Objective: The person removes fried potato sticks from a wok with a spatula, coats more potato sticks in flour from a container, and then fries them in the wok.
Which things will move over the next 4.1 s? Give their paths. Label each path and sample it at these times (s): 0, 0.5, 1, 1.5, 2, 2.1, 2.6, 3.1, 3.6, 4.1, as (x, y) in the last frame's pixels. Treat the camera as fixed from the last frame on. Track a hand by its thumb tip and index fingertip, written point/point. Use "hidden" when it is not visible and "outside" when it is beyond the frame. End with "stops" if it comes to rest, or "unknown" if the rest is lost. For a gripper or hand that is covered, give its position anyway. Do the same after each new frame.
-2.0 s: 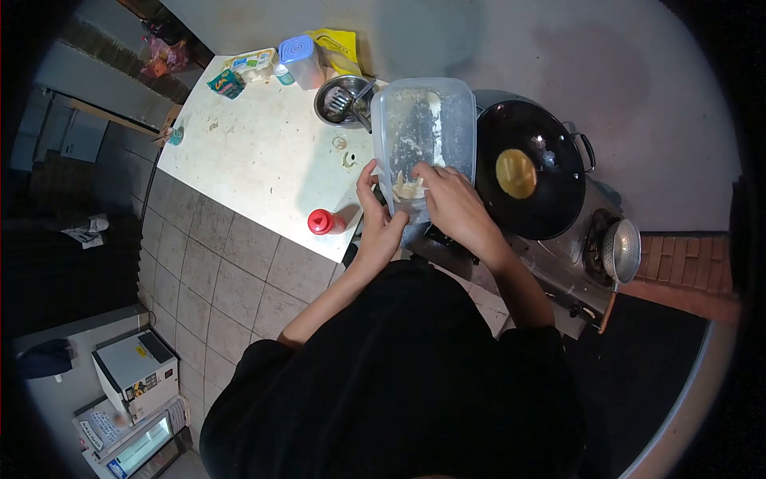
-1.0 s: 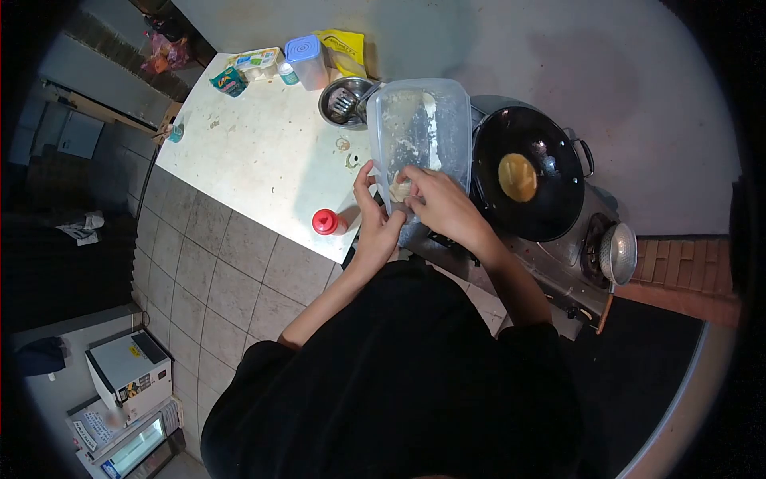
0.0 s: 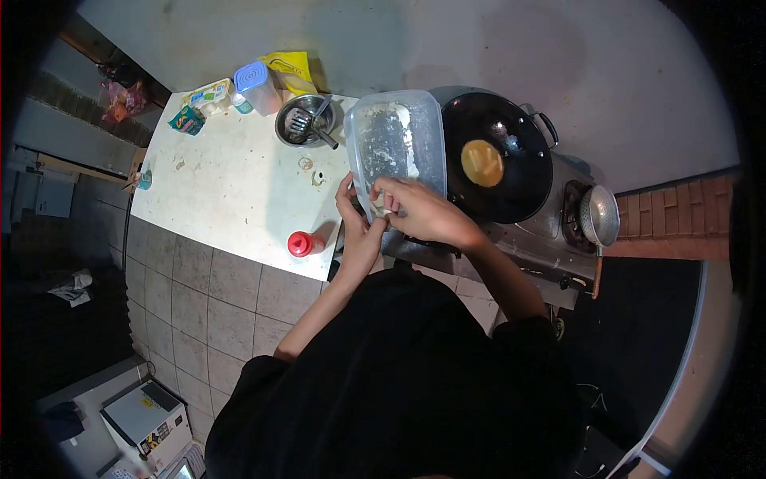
clear plastic flour container: (396, 150) (415, 151) (386, 158) (375, 157) (374, 155) (370, 157) (358, 161) (357, 165) (369, 164) (362, 164)
bunch of floured potato sticks: (382, 205) (405, 204) (482, 163) (479, 171) hidden hidden hidden hidden hidden hidden
bunch of floured potato sticks: hidden hidden (393, 200) (383, 197) (364, 202) (363, 204) (348, 209) (343, 214) (366, 208) (486, 144)
left hand: (380, 219)/(349, 175) (406, 221)/(371, 178) (383, 223)/(345, 185) (371, 223)/(333, 184) (362, 231)/(326, 182) (361, 233)/(324, 185) (348, 234)/(312, 189) (347, 238)/(313, 193) (358, 231)/(326, 189) (354, 227)/(325, 192)
right hand: (392, 216)/(380, 193) (416, 213)/(406, 190) (485, 170)/(483, 155) (504, 151)/(498, 140) (395, 206)/(373, 183) (391, 207)/(368, 183) (370, 210)/(355, 189) (349, 219)/(339, 195) (376, 215)/(370, 189) (491, 145)/(488, 129)

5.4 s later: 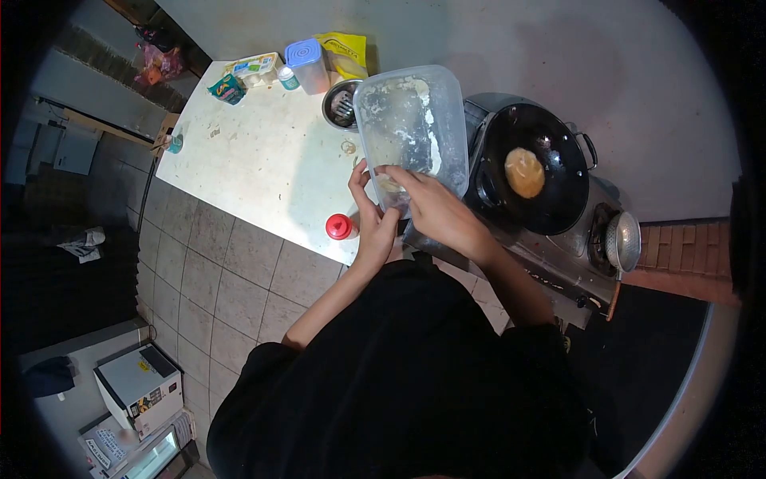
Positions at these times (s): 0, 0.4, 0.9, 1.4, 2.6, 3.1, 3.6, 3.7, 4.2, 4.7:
clear plastic flour container: (410, 134) (415, 134) (414, 144) (385, 129) (282, 157) stops
small floured potato piece: (390, 186) (394, 192) (465, 169) hidden hidden hidden hidden hidden hidden hidden
left hand: (394, 212)/(363, 160) (398, 210)/(370, 163) (397, 206)/(372, 164) (370, 189)/(343, 153) (270, 183)/(274, 179) (222, 209)/(243, 197) (246, 303)/(240, 282) (249, 321)/(248, 305) (271, 441)/(252, 429) (277, 478)/(270, 465)
right hand: (416, 198)/(390, 170) (399, 196)/(386, 171) (476, 176)/(476, 147) (563, 168)/(566, 150) (376, 159)/(375, 149) (229, 215)/(222, 199) (242, 283)/(235, 290) (243, 309)/(240, 310) (264, 398)/(267, 396) (291, 477)/(277, 470)

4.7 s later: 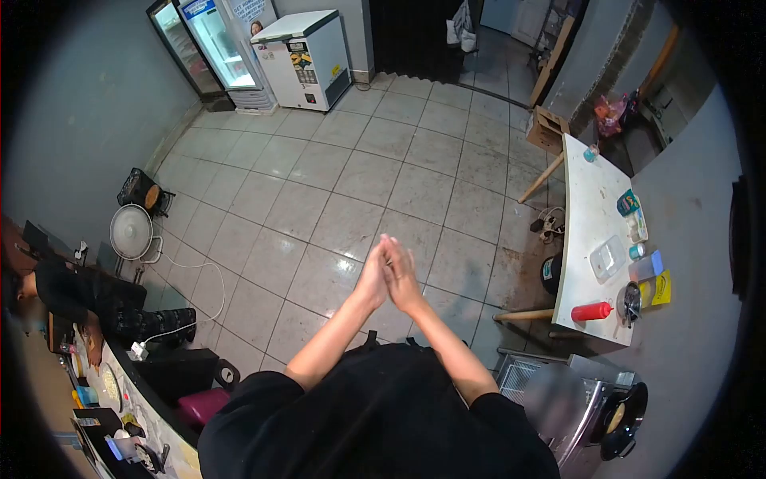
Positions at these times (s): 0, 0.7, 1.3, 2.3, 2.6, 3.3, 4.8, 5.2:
left hand: (382, 241)/(398, 234) (356, 236)/(379, 234) (535, 227)/(552, 229) (632, 247)/(632, 258) (625, 273)/(627, 269) (510, 426)/(496, 428) (558, 252)/(554, 258) (533, 226)/(530, 233)
right hand: (389, 265)/(388, 243) (349, 276)/(354, 266) (535, 251)/(551, 225) (627, 251)/(635, 255) (636, 263)/(636, 264) (554, 382)/(564, 390) (615, 346)/(610, 341) (627, 324)/(619, 325)

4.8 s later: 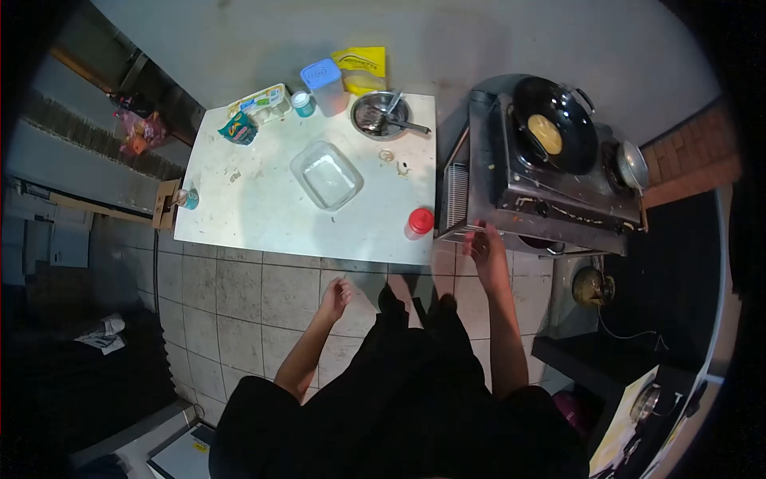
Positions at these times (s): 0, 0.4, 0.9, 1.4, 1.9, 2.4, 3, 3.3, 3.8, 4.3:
slotted spatula: (390, 121) (390, 121) (392, 116) (412, 92) (587, 114) (607, 109) (594, 103) (602, 100) (608, 110) (609, 112)
left hand: (338, 278)/(348, 282) (307, 291)/(315, 291) (335, 271)/(340, 273) (360, 271)/(366, 271) (353, 235)/(361, 235) (492, 172)/(495, 173) (519, 157)/(522, 158) (520, 162)/(523, 163) (521, 161)/(523, 163) (525, 140)/(526, 143)
right hand: (488, 226)/(475, 222) (424, 141)/(421, 147) (413, 114)/(409, 115) (435, 102)/(434, 107) (609, 111)/(603, 117) (607, 102)/(605, 101) (597, 95)/(594, 96) (603, 97)/(600, 97) (609, 104)/(606, 105) (612, 105)/(609, 107)

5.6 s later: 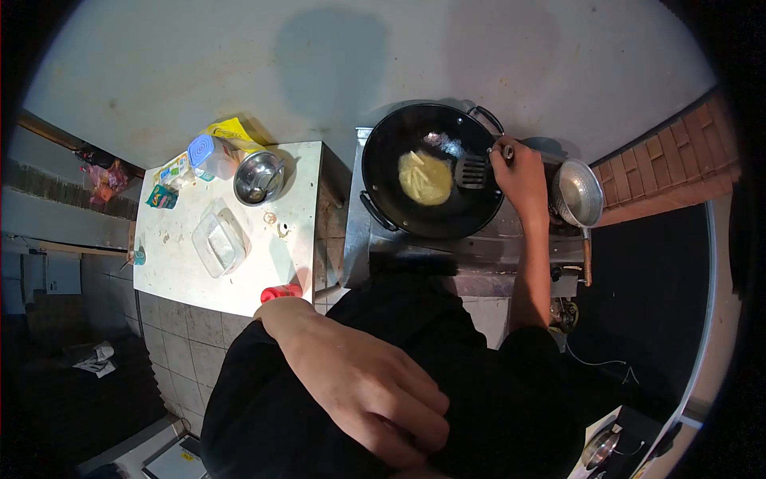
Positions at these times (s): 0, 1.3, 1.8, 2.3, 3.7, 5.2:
slotted spatula: (485, 165) (476, 173) (474, 176) (455, 175) (471, 148) (475, 181)
left hand: (392, 456)/(410, 457) (370, 230)/(370, 230) (362, 228)/(361, 215) (370, 237)/(368, 218) (371, 238)/(370, 210) (375, 232)/(375, 214)
right hand: (495, 150)/(497, 149) (491, 159)/(493, 157) (491, 160)/(494, 162) (475, 164)/(482, 173) (489, 143)/(491, 140) (476, 152)/(494, 156)

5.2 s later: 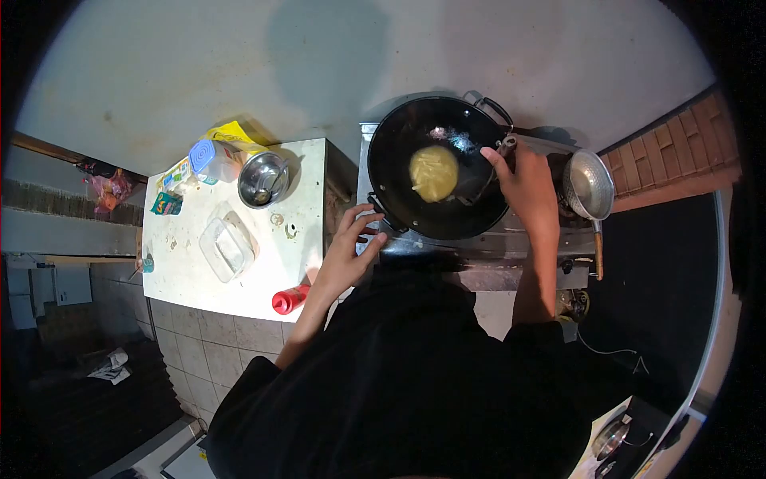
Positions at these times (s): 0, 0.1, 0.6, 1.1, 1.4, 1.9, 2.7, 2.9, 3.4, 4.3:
slotted spatula: (487, 182) (486, 186) (478, 191) (466, 187) (483, 169) (480, 160) (470, 164) (468, 162) (453, 167) (488, 167)
left hand: (385, 237)/(384, 217) (385, 236)/(384, 217) (372, 232)/(375, 222) (368, 228)/(371, 227) (367, 228)/(369, 228) (367, 228)/(370, 228) (348, 243)/(352, 242) (364, 230)/(367, 222) (371, 232)/(376, 229) (371, 231)/(376, 228)
right hand: (487, 152)/(506, 155) (484, 153)/(503, 156) (478, 152)/(494, 142) (475, 154)/(488, 154) (494, 148)/(503, 146) (495, 144)/(501, 144) (489, 149)/(493, 149) (492, 147)/(496, 146) (487, 154)/(487, 155) (505, 151)/(511, 150)

